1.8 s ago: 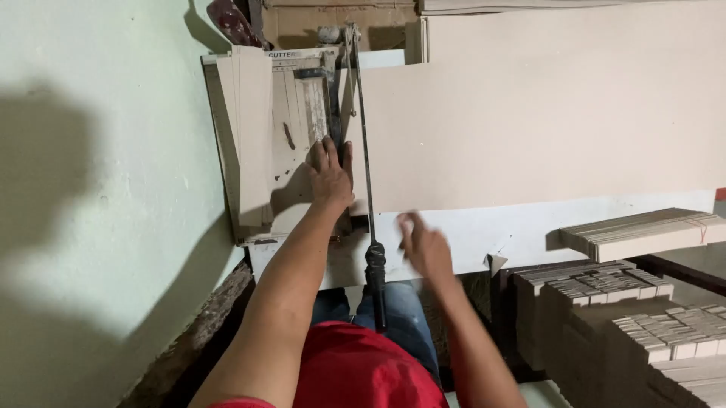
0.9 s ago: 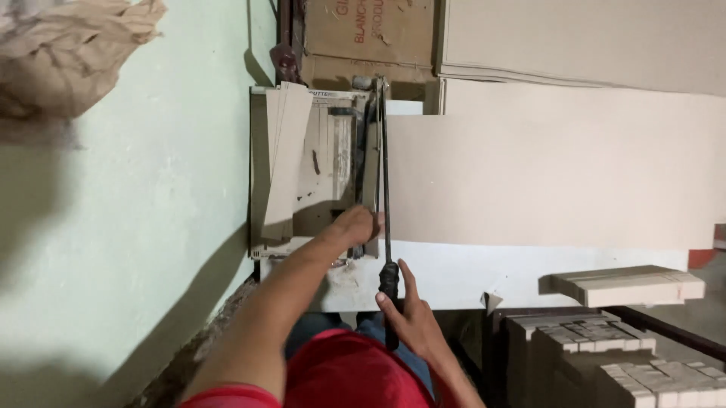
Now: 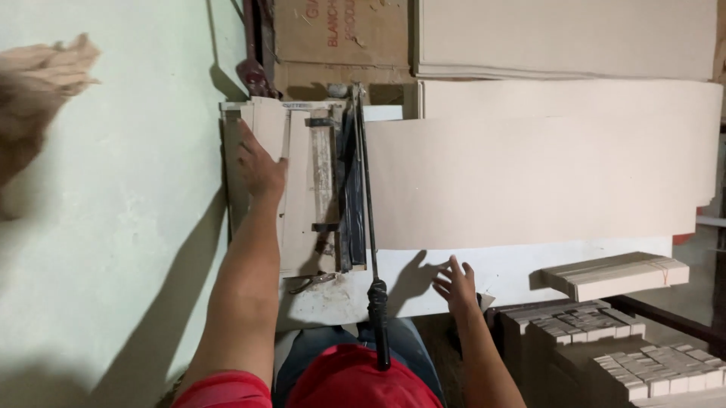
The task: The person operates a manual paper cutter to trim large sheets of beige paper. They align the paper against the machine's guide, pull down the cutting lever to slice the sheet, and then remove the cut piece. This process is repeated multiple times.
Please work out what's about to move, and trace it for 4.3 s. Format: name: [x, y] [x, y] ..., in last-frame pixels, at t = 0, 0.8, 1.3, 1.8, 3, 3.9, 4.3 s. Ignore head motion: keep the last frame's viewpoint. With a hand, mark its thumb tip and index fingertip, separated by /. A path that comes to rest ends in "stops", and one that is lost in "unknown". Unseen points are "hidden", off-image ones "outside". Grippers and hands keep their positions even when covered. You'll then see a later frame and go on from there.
paper cutter lever with black handle: [373, 244] [373, 244] [371, 240] [364, 217] [368, 245] stops
beige paper strip: hidden hidden hidden [349, 162] [294, 181] [297, 171] [295, 174]
left hand: [283, 159]/[238, 121] [361, 230]/[355, 186] [343, 235]/[351, 183] [346, 235]/[349, 186] [304, 247]/[306, 247] [323, 217]/[315, 195] [353, 238]/[347, 193]
right hand: [453, 255]/[465, 266] [435, 242]/[433, 245] [354, 305]/[385, 261] [362, 302]/[376, 271] [365, 221]/[360, 190] [428, 252]/[430, 258] [417, 248]/[413, 254]

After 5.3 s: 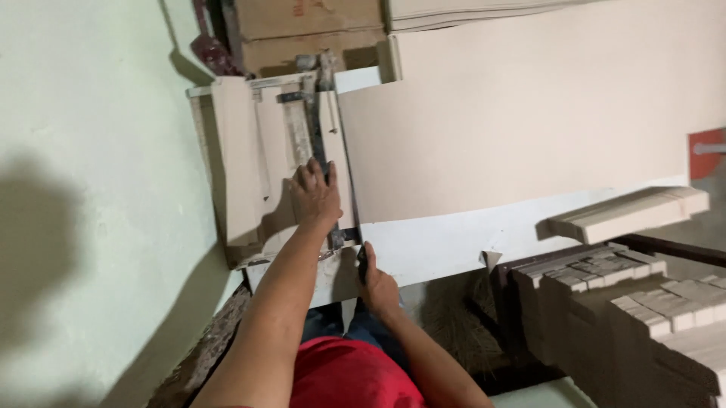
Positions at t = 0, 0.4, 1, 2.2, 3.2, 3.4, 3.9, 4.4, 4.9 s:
paper cutter lever with black handle: [352, 195] [357, 213] [357, 213] [353, 192] [357, 214] [357, 214] [357, 214] [357, 203] [358, 214]
large beige paper sheet: [510, 136] [510, 136] [498, 154] [503, 142] [511, 158] [499, 147] stops
beige paper strip: [332, 142] [334, 166] [277, 153] [279, 151] hidden hidden hidden hidden hidden
beige paper strip: hidden hidden hidden [335, 145] [278, 153] [277, 150] [277, 150] [277, 150] hidden
beige paper strip: hidden hidden hidden hidden hidden hidden hidden [335, 145] [288, 162]
left hand: [340, 212]/[331, 166] [357, 226]/[347, 230] [309, 205]/[308, 193] [342, 214]/[334, 166] [305, 214]/[305, 201] [329, 206]/[327, 175] [341, 216]/[326, 172] [343, 214]/[336, 166] [323, 235]/[321, 236]
right hand: [364, 279]/[371, 244] [404, 238]/[406, 232] [416, 226]/[420, 232] [363, 276]/[370, 244] [441, 221]/[444, 230] [416, 217]/[415, 223] [361, 254]/[377, 234] [359, 281]/[372, 244] [436, 206]/[440, 217]

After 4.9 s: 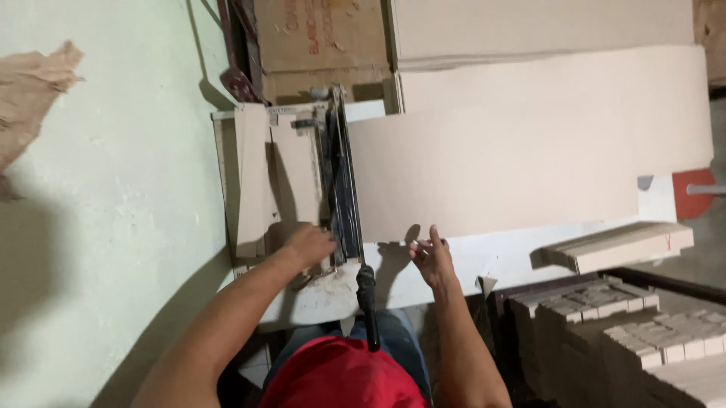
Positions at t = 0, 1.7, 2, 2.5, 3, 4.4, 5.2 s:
paper cutter lever with black handle: [358, 232] [358, 232] [358, 232] [358, 232] [357, 223] [360, 228] [354, 207]
large beige paper sheet: [493, 172] [479, 167] [485, 168] [468, 176] [466, 165] [461, 174] [467, 168]
beige paper strip: hidden [340, 179] [294, 181] [288, 173] [288, 173] hidden hidden
left hand: [326, 251]/[324, 252] [325, 199]/[336, 200] [319, 241]/[314, 241] [335, 223]/[334, 190] [341, 233]/[327, 197] [334, 223]/[332, 194] [344, 228]/[338, 182]
right hand: [433, 227]/[437, 238] [384, 262]/[381, 252] [427, 227]/[435, 239] [405, 240]/[404, 247] [351, 283]/[370, 254] [406, 236]/[406, 243] [361, 289]/[368, 257]

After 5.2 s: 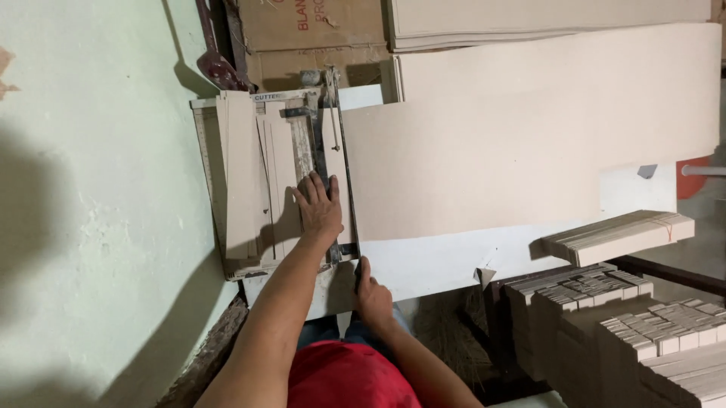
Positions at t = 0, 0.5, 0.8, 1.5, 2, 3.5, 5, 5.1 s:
paper cutter lever with black handle: [352, 204] [356, 229] [356, 229] [356, 229] [354, 207] [358, 231] stops
beige paper strip: [335, 159] [335, 176] [286, 177] [285, 173] [285, 173] hidden hidden hidden
beige paper strip: hidden hidden hidden hidden hidden hidden [294, 168] [279, 161]
left hand: [341, 228]/[334, 178] [332, 204]/[340, 213] [310, 237]/[313, 231] [340, 227]/[330, 180] [336, 229]/[333, 180] [339, 226]/[324, 195] [305, 237]/[306, 234] [303, 250]/[305, 245]
right hand: [360, 290]/[367, 257] [386, 259]/[380, 249] [438, 222]/[442, 232] [389, 239]/[391, 249] [359, 292]/[368, 259] [375, 254]/[380, 248] [470, 232]/[459, 240] [477, 228]/[466, 235]

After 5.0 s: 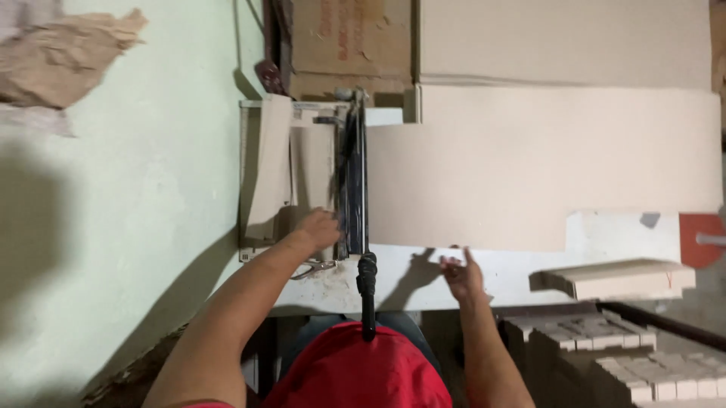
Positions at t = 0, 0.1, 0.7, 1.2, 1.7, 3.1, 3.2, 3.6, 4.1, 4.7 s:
paper cutter lever with black handle: [365, 227] [365, 227] [365, 227] [365, 227] [365, 227] [365, 227] [365, 227] [365, 227] [358, 202] [361, 223]
large beige paper sheet: [467, 186] [467, 185] [501, 180] [531, 175] [510, 182] [444, 172] [443, 172] [440, 165] stops
beige paper strip: [314, 176] [302, 167] [308, 161] [304, 176] stops
beige paper strip: hidden hidden hidden hidden hidden hidden hidden hidden [348, 158] [333, 191]
left hand: [315, 229]/[317, 227] [312, 240]/[314, 236] [325, 209]/[311, 188] [311, 257]/[306, 217] [286, 309]/[280, 289] [349, 222]/[349, 178] [346, 222]/[348, 178] [344, 223]/[347, 179] [341, 218]/[346, 177] [348, 246]/[338, 252]

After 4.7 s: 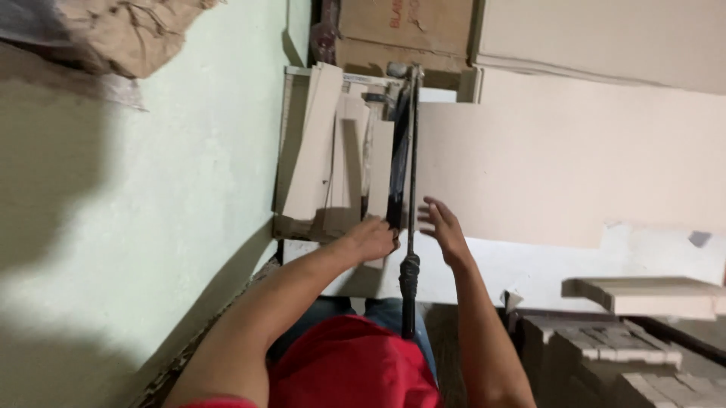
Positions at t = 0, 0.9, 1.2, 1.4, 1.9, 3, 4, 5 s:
paper cutter lever with black handle: [412, 221] [412, 221] [412, 221] [412, 221] [412, 221] [412, 221] [402, 195] [405, 221]
large beige paper sheet: [510, 173] [510, 173] [512, 177] [511, 188] [506, 204] [490, 174] [498, 175] [503, 185]
beige paper strip: [380, 181] [355, 151] [353, 151] [350, 153] [349, 151] [349, 151] [349, 151] hidden
beige paper strip: hidden hidden hidden hidden hidden hidden [400, 153] [350, 153]
left hand: [390, 240]/[379, 245] [364, 200]/[360, 183] [365, 205]/[365, 182] [365, 218]/[364, 195] [370, 222]/[372, 200] [390, 213]/[395, 169] [386, 202]/[395, 169] [357, 212]/[360, 208]
right hand: [435, 202]/[427, 198] [449, 226]/[444, 228] [484, 231]/[483, 238] [485, 241]/[487, 253] [474, 259]/[477, 269] [456, 233]/[451, 241] [388, 275]/[404, 250] [465, 239]/[457, 246]

